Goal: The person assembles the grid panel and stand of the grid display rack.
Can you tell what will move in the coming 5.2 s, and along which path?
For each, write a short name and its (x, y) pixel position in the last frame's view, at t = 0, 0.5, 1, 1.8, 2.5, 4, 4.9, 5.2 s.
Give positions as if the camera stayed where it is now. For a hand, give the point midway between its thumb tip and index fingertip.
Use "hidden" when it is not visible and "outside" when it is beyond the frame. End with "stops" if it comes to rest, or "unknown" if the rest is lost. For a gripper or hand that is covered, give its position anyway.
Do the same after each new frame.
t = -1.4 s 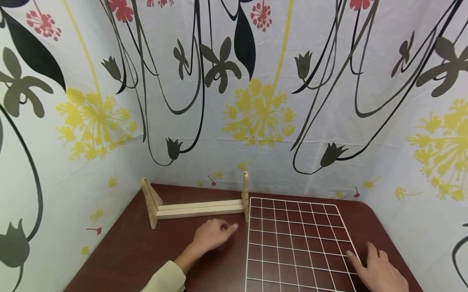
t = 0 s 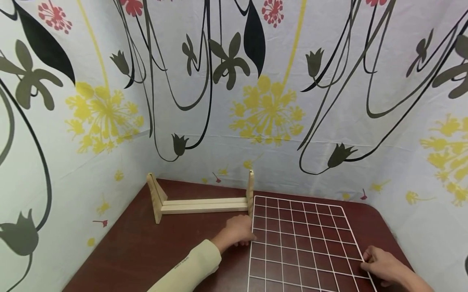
white wire grid panel: (303, 246) (304, 247) (306, 247) (310, 229) (301, 222) (291, 218) (297, 224) (296, 225)
left hand: (257, 240) (256, 239) (257, 240) (261, 209) (253, 194) (240, 198) (240, 201) (240, 202)
right hand: (366, 262) (368, 264) (370, 263) (375, 256) (371, 248) (324, 216) (283, 205) (285, 204)

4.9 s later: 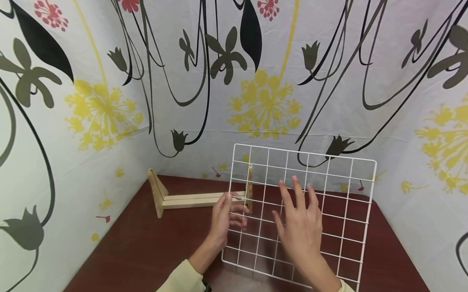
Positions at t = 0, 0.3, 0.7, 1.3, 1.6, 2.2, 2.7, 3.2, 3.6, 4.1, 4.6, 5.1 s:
white wire grid panel: (295, 215) (294, 216) (292, 214) (296, 210) (303, 210) (304, 207) (309, 203) (310, 204) (306, 207) (307, 207) (312, 206) (313, 211)
wooden rack stand: (205, 200) (205, 200) (205, 200) (205, 200) (205, 200) (205, 200) (205, 200) (204, 200) (207, 199) (213, 199) (235, 198) (254, 198)
left hand: (239, 195) (239, 196) (241, 200) (240, 198) (226, 194) (160, 180) (144, 164) (158, 173) (161, 174) (169, 172) (192, 169) (212, 167)
right hand: (281, 197) (283, 196) (286, 195) (286, 192) (289, 191) (295, 191) (294, 189) (292, 193) (289, 196) (289, 197) (291, 196) (293, 198)

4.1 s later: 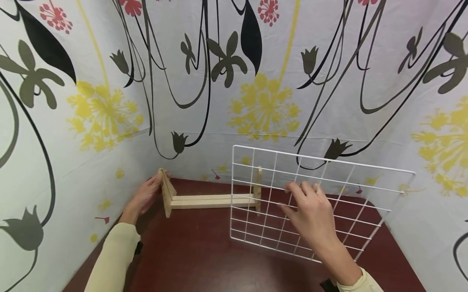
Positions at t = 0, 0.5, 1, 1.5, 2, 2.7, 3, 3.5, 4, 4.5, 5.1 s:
white wire grid panel: (306, 208) (311, 208) (312, 212) (316, 212) (317, 209) (311, 188) (308, 177) (299, 164) (296, 153) (297, 151) (295, 146)
wooden rack stand: (213, 200) (235, 200) (253, 199) (265, 198) (270, 197) stops
left hand: (169, 174) (192, 171) (212, 169) (227, 166) (232, 165) stops
right hand: (288, 198) (290, 198) (293, 200) (297, 199) (298, 197) (292, 181) (290, 171) (282, 156) (277, 146) (278, 145) (277, 139)

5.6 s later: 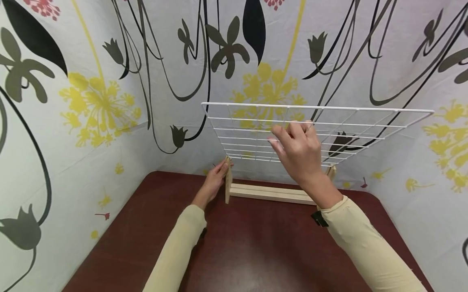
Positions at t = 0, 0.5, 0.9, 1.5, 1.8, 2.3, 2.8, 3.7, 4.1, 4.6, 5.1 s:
white wire grid panel: (295, 140) (296, 133) (294, 126) (291, 120) (291, 120) (291, 118) (291, 118) (292, 119) (291, 123) (290, 125) (287, 127)
left hand: (232, 161) (233, 161) (233, 160) (234, 120) (240, 98) (235, 77) (235, 76) (240, 70) (242, 65) (242, 69) (239, 74)
right hand: (277, 133) (278, 128) (280, 124) (281, 118) (281, 118) (281, 112) (329, 88) (388, 61) (382, 66) (377, 68) (367, 72)

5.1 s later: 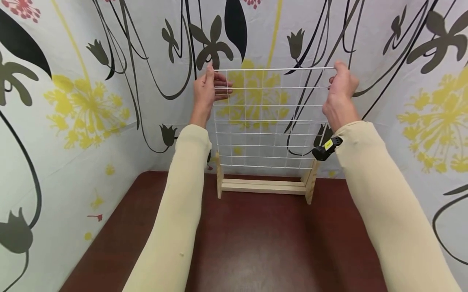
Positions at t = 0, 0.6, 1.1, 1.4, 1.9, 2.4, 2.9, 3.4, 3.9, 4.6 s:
white wire grid panel: (271, 121) (269, 123) (268, 126) (268, 128) (267, 131) (266, 137) (265, 141) (265, 144) stops
left hand: (223, 72) (220, 77) (220, 81) (221, 83) (221, 86) (222, 94) (218, 103) (220, 110) stops
right hand: (342, 66) (336, 73) (336, 77) (336, 79) (336, 85) (332, 94) (330, 101) (328, 112) stops

